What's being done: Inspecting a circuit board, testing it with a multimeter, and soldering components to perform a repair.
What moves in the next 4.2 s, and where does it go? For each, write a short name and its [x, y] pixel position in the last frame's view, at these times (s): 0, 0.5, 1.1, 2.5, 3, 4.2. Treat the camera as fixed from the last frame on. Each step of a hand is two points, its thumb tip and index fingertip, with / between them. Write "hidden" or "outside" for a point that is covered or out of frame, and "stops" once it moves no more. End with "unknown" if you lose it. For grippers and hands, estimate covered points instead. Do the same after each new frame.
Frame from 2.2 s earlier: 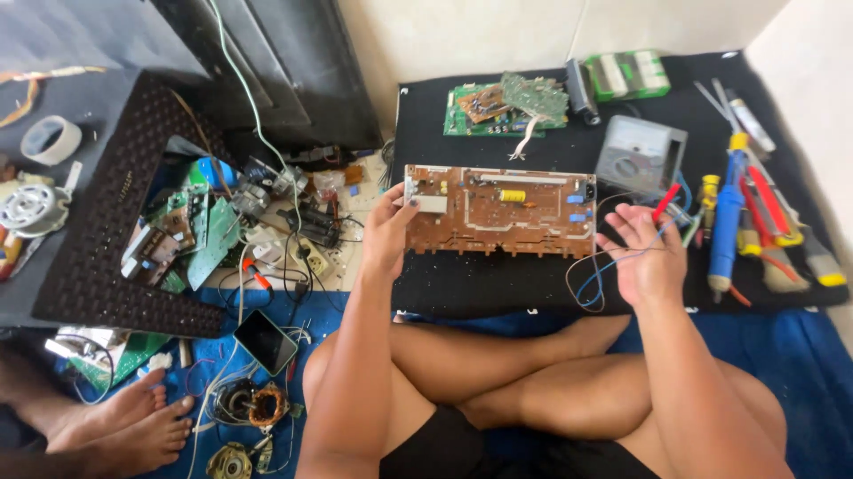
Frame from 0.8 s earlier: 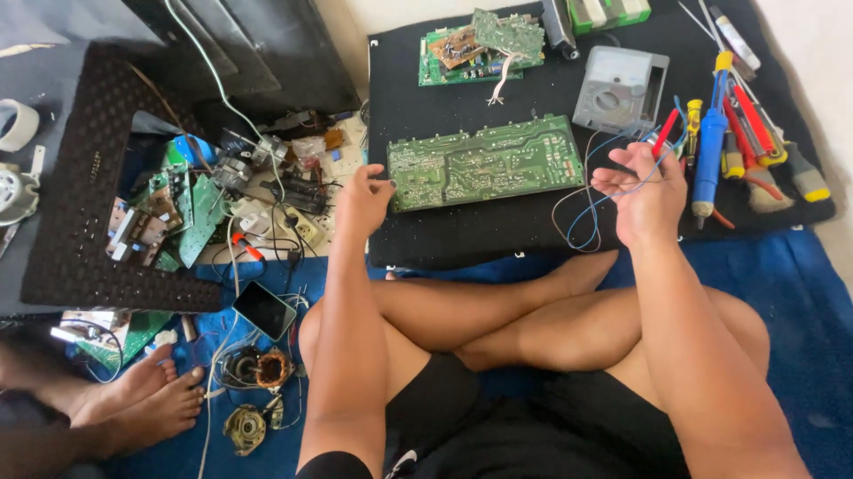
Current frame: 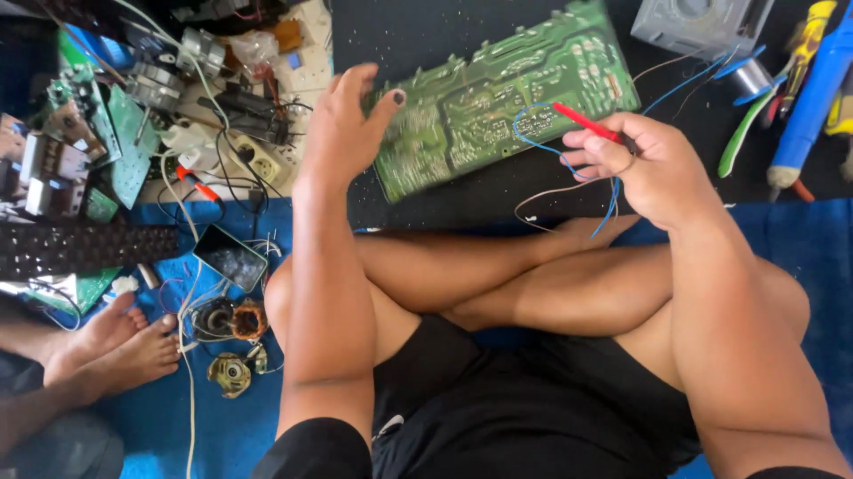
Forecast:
large green and brown circuit board: [500, 104] [502, 136] [510, 167] [488, 155] [507, 117] [507, 130]
red and black multimeter probes: [589, 125] [631, 114] [662, 180] [612, 283] [726, 178] [672, 137]
left hand: [395, 101]/[371, 78] [443, 173]/[431, 192] [428, 166]/[427, 169] [384, 106]/[384, 71] [369, 82]/[360, 58] [476, 156]/[474, 146]
right hand: [591, 147]/[581, 143] [603, 116]/[599, 115] [634, 144]/[620, 139] [625, 228]/[607, 237] [675, 150]/[653, 151] [665, 126]/[670, 116]

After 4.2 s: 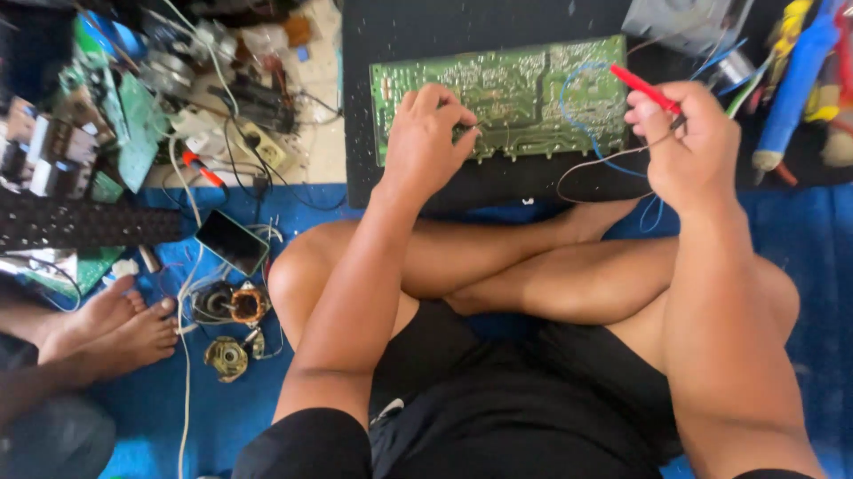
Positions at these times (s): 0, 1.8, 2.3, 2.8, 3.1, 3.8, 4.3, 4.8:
red and black multimeter probes: [645, 89] outside [762, 35] [776, 53] [755, 61] stops
light blue soldering iron: [301, 71] [301, 71] [301, 71] [319, 59] [325, 54] [267, 24] outside hidden
left hand: [470, 134]/[468, 124] [473, 114]/[479, 90] [477, 111]/[482, 93] [282, 21]/[285, 11] [331, 89]/[327, 82] [290, 62]/[285, 61] [149, 92]/[90, 58] outside
right hand: [644, 104]/[649, 94] [734, 47]/[724, 25] unknown

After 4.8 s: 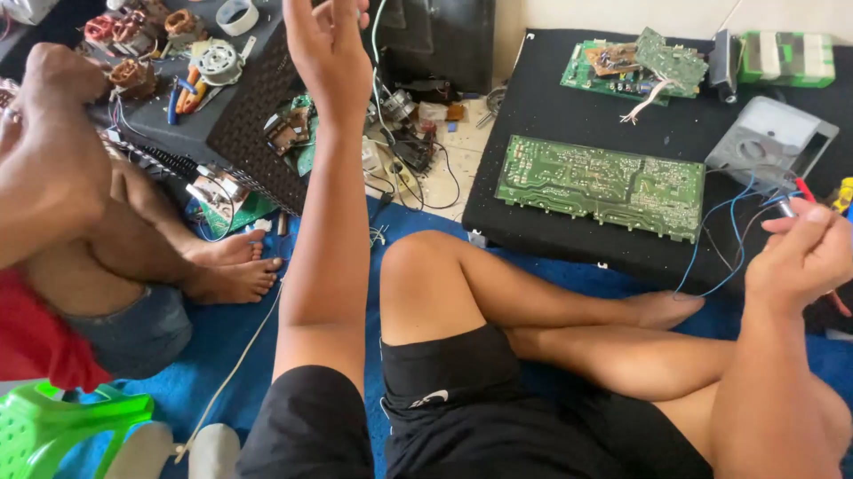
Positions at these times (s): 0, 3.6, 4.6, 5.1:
left hand: outside [569, 267]/[580, 246] [589, 145]/[594, 137] [588, 157]/[593, 141]
right hand: [822, 212]/[795, 208] outside [780, 168]/[757, 159] [766, 185]/[762, 173]

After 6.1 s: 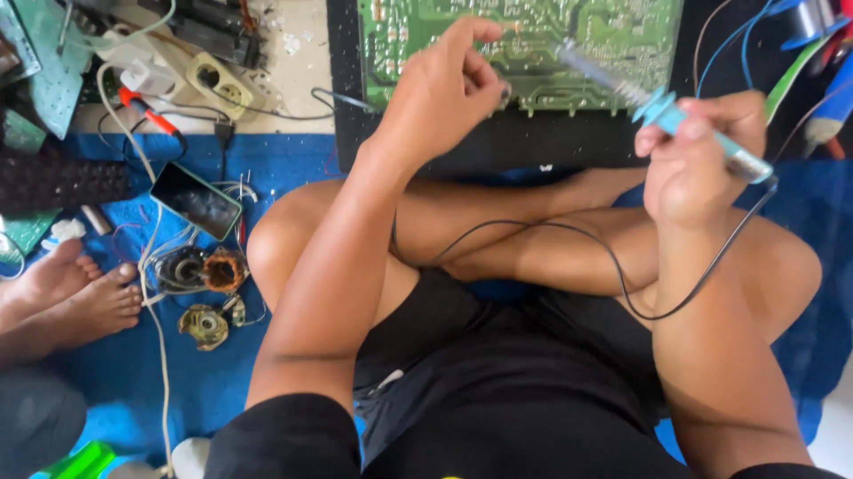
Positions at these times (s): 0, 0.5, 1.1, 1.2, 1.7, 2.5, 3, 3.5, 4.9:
light blue soldering iron: [662, 112] [637, 145] [626, 141] [625, 141] [623, 142] [622, 144] [622, 144] [622, 144] [630, 142]
left hand: [494, 94]/[500, 39] [482, 96]/[497, 34] [481, 99]/[492, 38] [483, 98]/[493, 37] [481, 98]/[492, 37] [482, 96]/[492, 37] [481, 96]/[492, 37] [481, 94]/[490, 37] [482, 66]/[478, 14]
right hand: [690, 127]/[699, 119] [663, 155]/[665, 138] [654, 146]/[654, 134] [654, 145]/[655, 133] [651, 145]/[652, 135] [649, 149]/[652, 137] [651, 148]/[653, 138] [650, 149]/[654, 138] [658, 148]/[662, 136]

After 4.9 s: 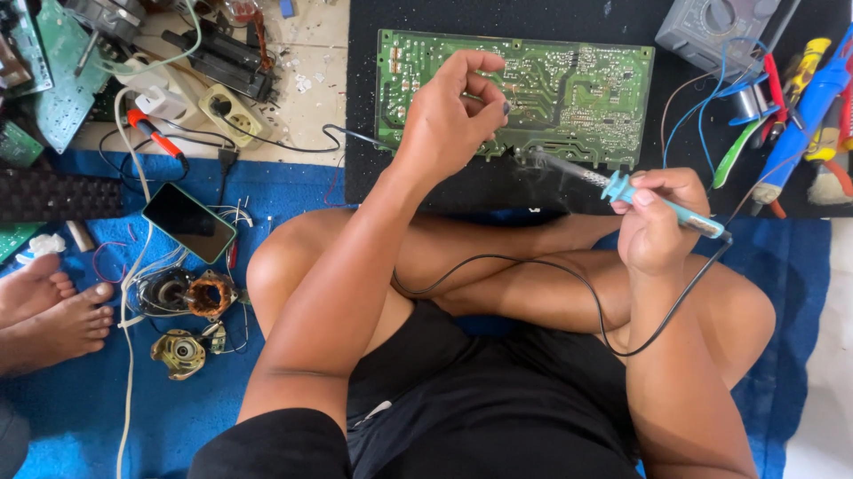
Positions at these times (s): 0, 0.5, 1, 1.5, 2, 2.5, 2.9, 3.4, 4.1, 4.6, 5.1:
light blue soldering iron: [621, 189] [607, 192] [575, 191] [572, 191] [574, 191] [574, 191] [574, 190] [575, 191] [610, 180] [644, 183] [637, 158]
left hand: [499, 112]/[500, 69] [494, 102]/[491, 62] [489, 101]/[486, 62] [490, 103]/[490, 67] [491, 101]/[489, 66] [492, 101]/[489, 66] [493, 101]/[491, 66] [483, 93]/[480, 56] [461, 88]/[474, 71] [454, 89]/[467, 84] [472, 88]/[466, 90]
right hand: [646, 196]/[649, 187] [631, 200]/[634, 190] [596, 201]/[597, 189] [591, 202]/[592, 189] [594, 202]/[596, 190] [595, 202]/[597, 189] [595, 202]/[594, 188] [596, 202]/[596, 190] [635, 191]/[635, 180] [672, 191]/[668, 177] [664, 168]/[663, 152]

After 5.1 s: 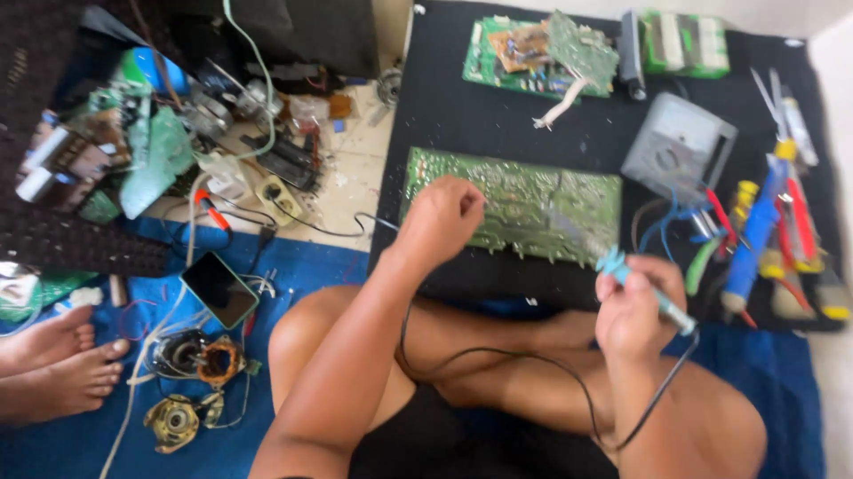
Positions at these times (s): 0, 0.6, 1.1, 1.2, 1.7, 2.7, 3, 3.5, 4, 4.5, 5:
light blue soldering iron: [614, 265] [576, 267] [572, 264] [570, 263] [572, 262] [585, 263] stops
right hand: [637, 273]/[635, 261] [593, 274]/[590, 266] [589, 267]/[585, 261] [589, 268]/[584, 261] [590, 268]/[584, 260] [602, 268]/[600, 262] [611, 266]/[608, 261] [610, 266]/[606, 265] stops

